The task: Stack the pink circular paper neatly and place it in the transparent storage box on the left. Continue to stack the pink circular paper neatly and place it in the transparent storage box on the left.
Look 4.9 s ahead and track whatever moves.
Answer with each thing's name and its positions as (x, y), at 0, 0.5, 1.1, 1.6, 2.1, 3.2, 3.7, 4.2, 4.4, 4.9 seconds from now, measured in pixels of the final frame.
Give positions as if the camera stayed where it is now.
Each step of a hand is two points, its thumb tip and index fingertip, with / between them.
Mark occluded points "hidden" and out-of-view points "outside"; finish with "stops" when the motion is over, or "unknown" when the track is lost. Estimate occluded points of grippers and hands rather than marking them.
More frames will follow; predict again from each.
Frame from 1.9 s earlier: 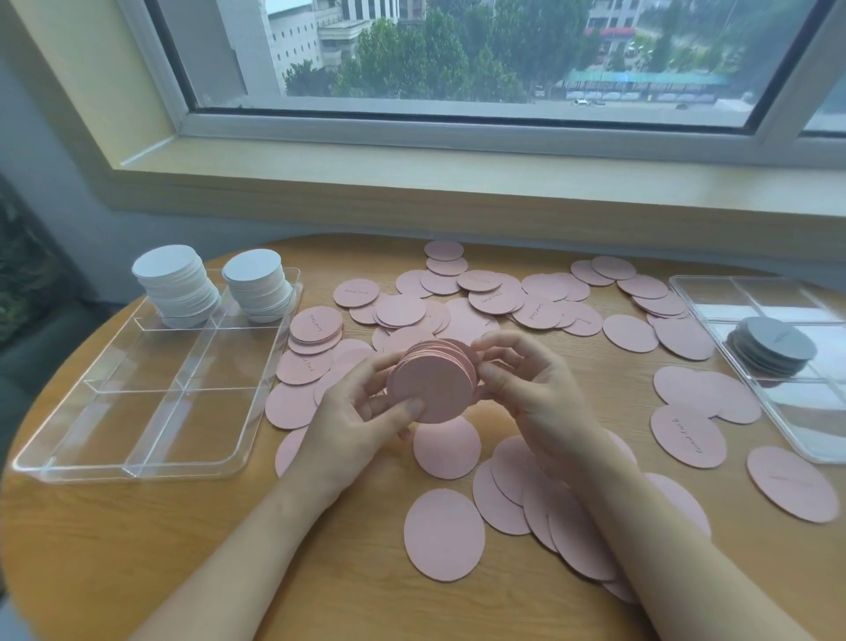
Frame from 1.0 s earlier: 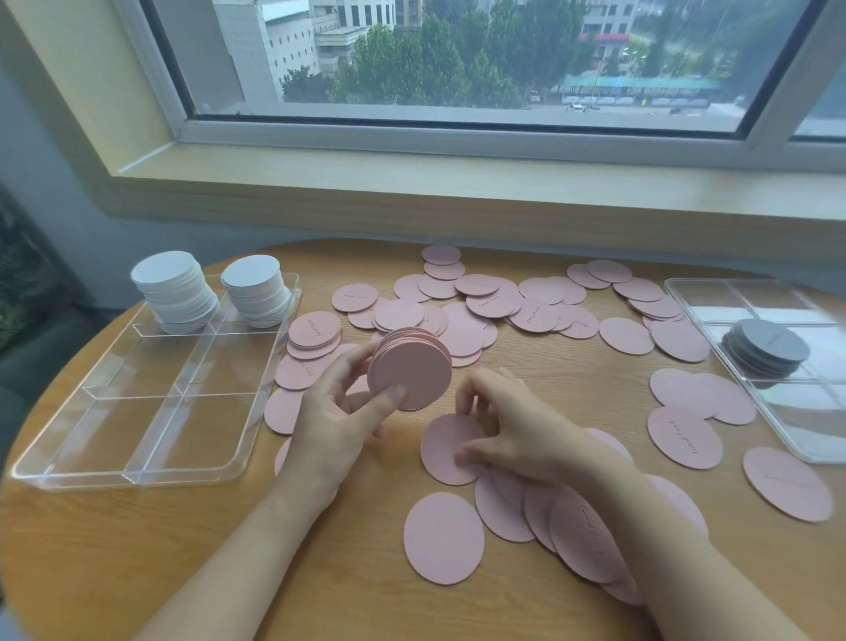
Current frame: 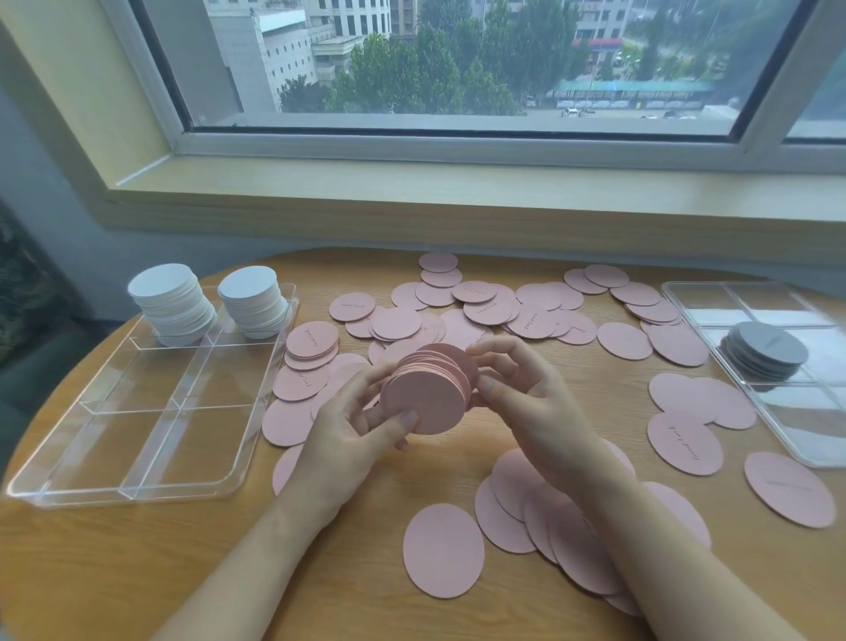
stack of pink paper circles: (426, 393) (424, 392) (432, 396) (430, 402) (433, 405) (149, 368) (152, 364) (162, 368) (158, 368) (138, 373)
left hand: (412, 416)/(403, 368) (416, 420)/(399, 357) (426, 421)/(410, 360) (426, 427)/(400, 353) (418, 429)/(415, 357) (101, 363)/(91, 346) (103, 352)/(110, 342) (110, 360)/(124, 352) (113, 361)/(119, 351) (123, 363)/(130, 347)
right hand: (476, 377)/(467, 355) (442, 411)/(445, 354) (447, 416)/(439, 340) (440, 430)/(431, 349) (444, 433)/(431, 351) (149, 399)/(129, 322) (114, 390)/(139, 328) (116, 392)/(150, 334) (111, 398)/(144, 337) (204, 364)/(207, 339)

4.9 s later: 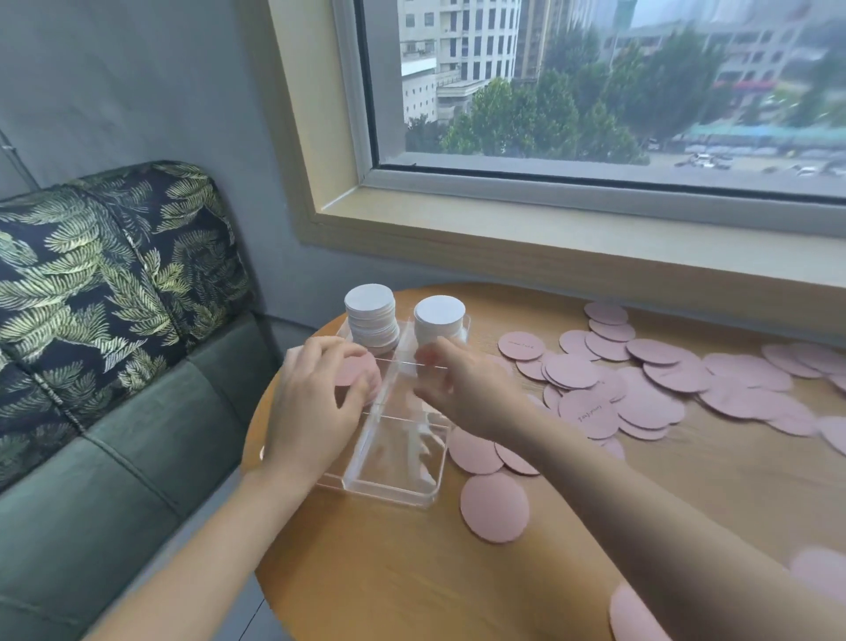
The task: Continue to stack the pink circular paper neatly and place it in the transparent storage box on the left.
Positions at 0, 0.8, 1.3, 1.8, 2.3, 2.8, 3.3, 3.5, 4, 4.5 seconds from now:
stack of pink paper circles: hidden outside (776, 552) (771, 520) (714, 497) (729, 505) (698, 478) (693, 474) (700, 475) (717, 488)
pink paper circle: (640, 616) (672, 627) (645, 551) (661, 547) stops
pink paper circle: hidden hidden hidden (805, 556) (768, 544) (764, 509) hidden hidden hidden hidden
pink paper circle: hidden hidden hidden hidden (748, 505) (748, 505) (748, 505) (742, 509) (760, 482) (772, 499)
left hand: (363, 370)/(363, 356) outside/(737, 568) (728, 549)/(698, 491) (721, 517)/(720, 499) (681, 490)/(689, 479) (702, 496)/(705, 483) (664, 473)/(665, 458) (660, 467)/(662, 454) (665, 471)/(668, 457) (688, 484)/(688, 448)
right hand: (417, 382)/(418, 359) outside/(775, 568) (757, 529)/(752, 503) (771, 503)/(777, 479) (763, 566)/(743, 504) (777, 509)/(778, 484) (755, 530)/(724, 476) (750, 543)/(723, 482) (784, 492)/(763, 494) (788, 494)/(773, 485)

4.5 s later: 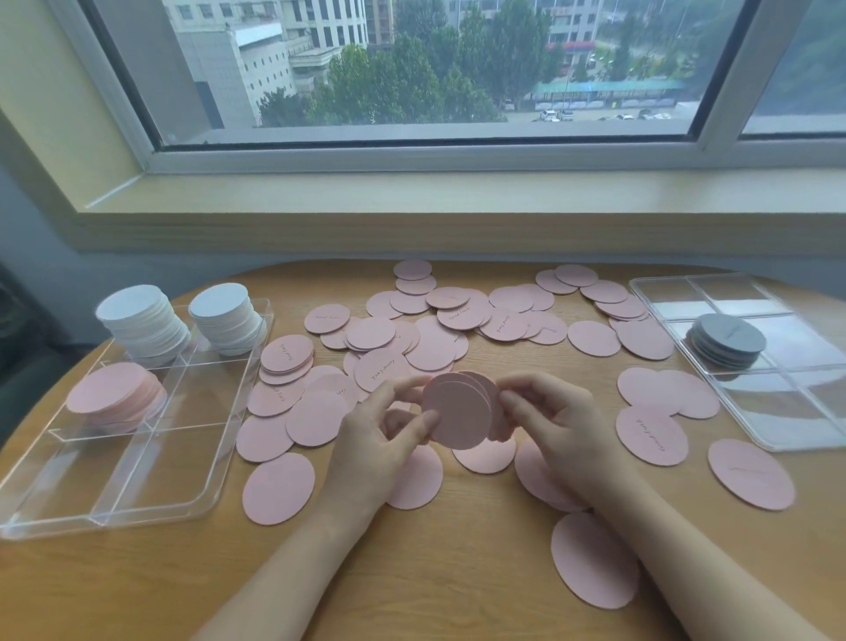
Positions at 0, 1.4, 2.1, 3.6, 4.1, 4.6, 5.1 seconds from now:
stack of pink paper circles: (457, 410) (457, 412) (380, 406) (448, 425) (488, 428) (495, 435) (485, 424)
pink paper circle: (484, 447) (466, 406) hidden hidden hidden hidden hidden
pink paper circle: (549, 470) (549, 470) hidden (550, 470) (551, 453) (513, 420) hidden
left hand: (436, 413)/(432, 381) (433, 413)/(430, 391) (359, 412)/(348, 391) (425, 424)/(418, 401) (464, 430)/(460, 397) (473, 436)/(463, 414) (461, 426)/(452, 405)
right hand: (507, 398)/(492, 395) (496, 406)/(490, 393) (412, 501)/(422, 449) (557, 496)/(546, 440) (549, 442)/(561, 425) (536, 418)/(535, 408) (562, 491)/(557, 438)

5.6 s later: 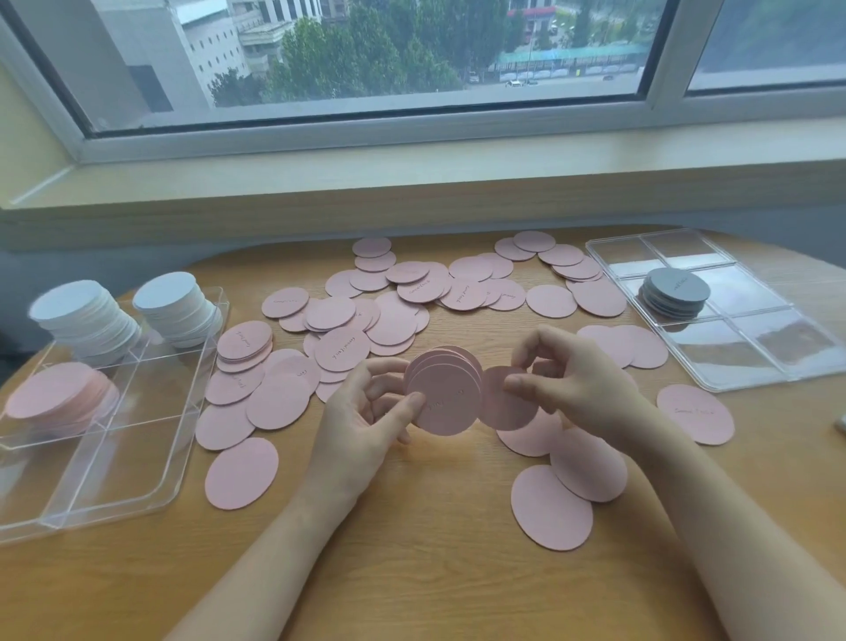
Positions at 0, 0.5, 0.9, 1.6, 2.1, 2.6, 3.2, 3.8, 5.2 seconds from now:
stack of pink paper circles: (444, 393) (451, 402) (443, 396) (444, 400) (449, 404) (444, 401) (450, 411) (453, 411) (431, 388)
pink paper circle: (506, 398) (468, 395) hidden hidden hidden hidden hidden hidden hidden
pink paper circle: (530, 428) (530, 428) (530, 428) (519, 424) (472, 378) hidden hidden hidden hidden
pink paper circle: (588, 464) (588, 464) (588, 464) (588, 464) (588, 464) (588, 464) (595, 476) (512, 390) hidden
pink paper circle: (551, 506) (551, 506) (551, 506) (551, 506) (551, 506) (551, 506) (551, 506) (551, 506) (521, 450)
left hand: (419, 396)/(412, 369) (428, 403)/(420, 385) (422, 399)/(410, 381) (422, 399)/(410, 367) (428, 401)/(427, 378) (429, 400)/(419, 372) (431, 408)/(430, 384) (433, 415)/(430, 392) (411, 391)/(399, 374)
right hand: (509, 380)/(524, 372) (497, 389)/(497, 378) (507, 403)/(495, 386) (525, 411)/(526, 391) (496, 379)/(504, 366) (498, 386)/(482, 387) (611, 501)/(584, 447) (528, 384)/(545, 374) (526, 446)/(543, 420)

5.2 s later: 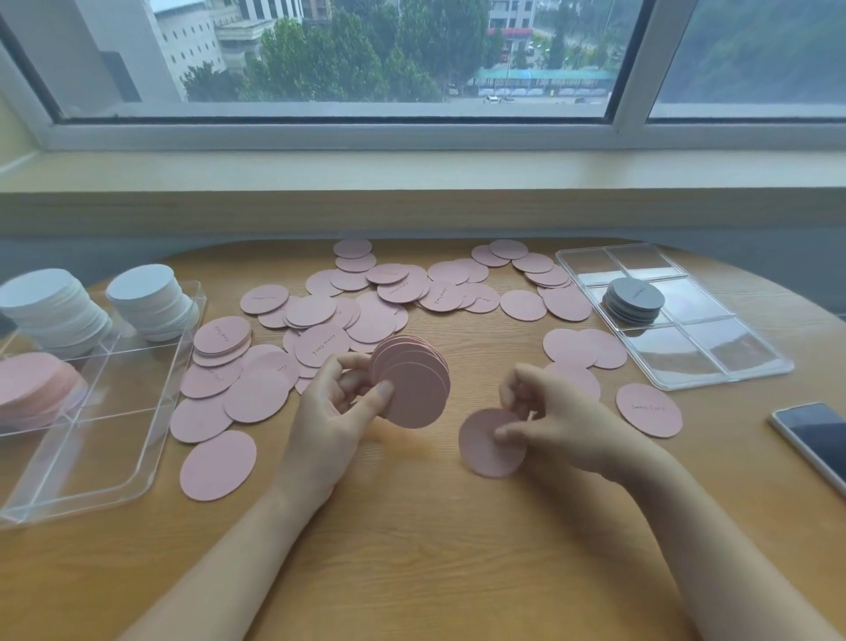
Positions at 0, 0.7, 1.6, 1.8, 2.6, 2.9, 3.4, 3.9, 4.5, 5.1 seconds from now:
stack of pink paper circles: (410, 382) (380, 371) (375, 377) (374, 376) (396, 371) (391, 378) (388, 384) (393, 372) stops
pink paper circle: (493, 441) (394, 362) hidden hidden hidden hidden hidden hidden hidden hidden
pink paper circle: (218, 465) (218, 465) (218, 465) (218, 465) (219, 465) (219, 464) (228, 465) (351, 363) hidden hidden
left hand: (391, 384)/(379, 368) (358, 373)/(351, 359) (352, 377)/(358, 350) (358, 390)/(357, 352) (273, 428)/(278, 406) (224, 463)/(257, 419) (242, 458)/(233, 429) (350, 370)/(355, 350) (294, 369)/(293, 341) (271, 397)/(258, 355)
right hand: (498, 437)/(514, 413) (414, 371)/(407, 353) (395, 383)/(368, 338) (393, 389)/(366, 336) (404, 384)/(394, 347) (401, 391)/(390, 353) (401, 395)/(388, 356) (402, 386)/(395, 348) (403, 383)/(397, 350) (400, 390)/(392, 356)

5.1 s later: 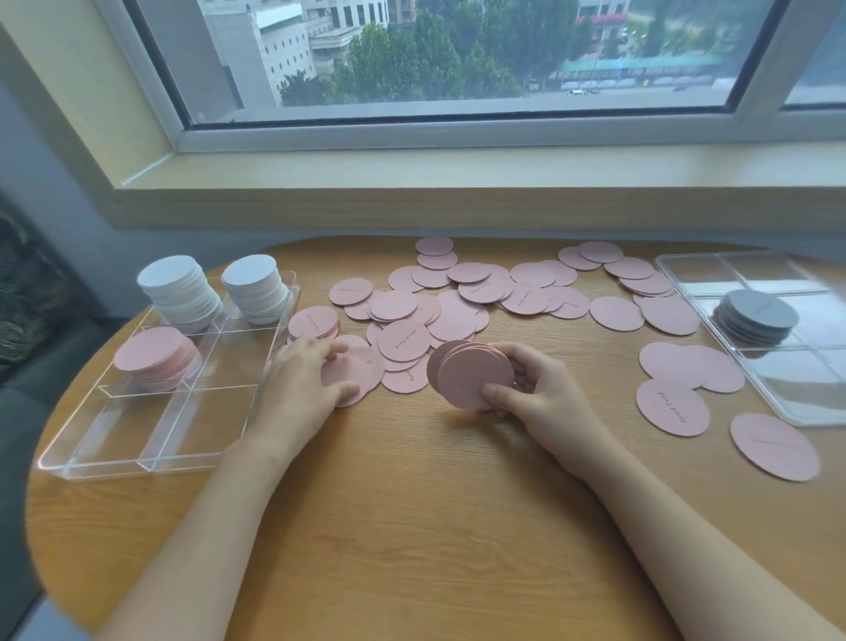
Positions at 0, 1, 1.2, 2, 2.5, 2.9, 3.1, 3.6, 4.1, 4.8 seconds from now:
pink paper circle: (344, 379) (454, 364) hidden hidden hidden hidden hidden hidden hidden hidden
pink paper circle: hidden (355, 371) (355, 371) (355, 372) (411, 348) (411, 347) (438, 363) hidden hidden hidden
pink paper circle: hidden hidden hidden hidden hidden hidden (346, 354) (346, 354) (385, 360) (442, 370)
left hand: (355, 386)/(345, 345) (426, 367)/(444, 362) (420, 365)/(439, 348) (351, 362)/(351, 343) (402, 350)/(409, 346) (401, 350)/(408, 341) (425, 366)/(435, 371) (415, 363)/(434, 357) (409, 355)/(395, 333) (419, 360)/(423, 329)
right hand: (483, 392)/(476, 357) (487, 383)/(481, 342) (487, 387)/(480, 348) (485, 386)/(480, 349) (486, 386)/(480, 350) (487, 384)/(483, 347) (486, 386)/(480, 349) (488, 388)/(481, 342) stops

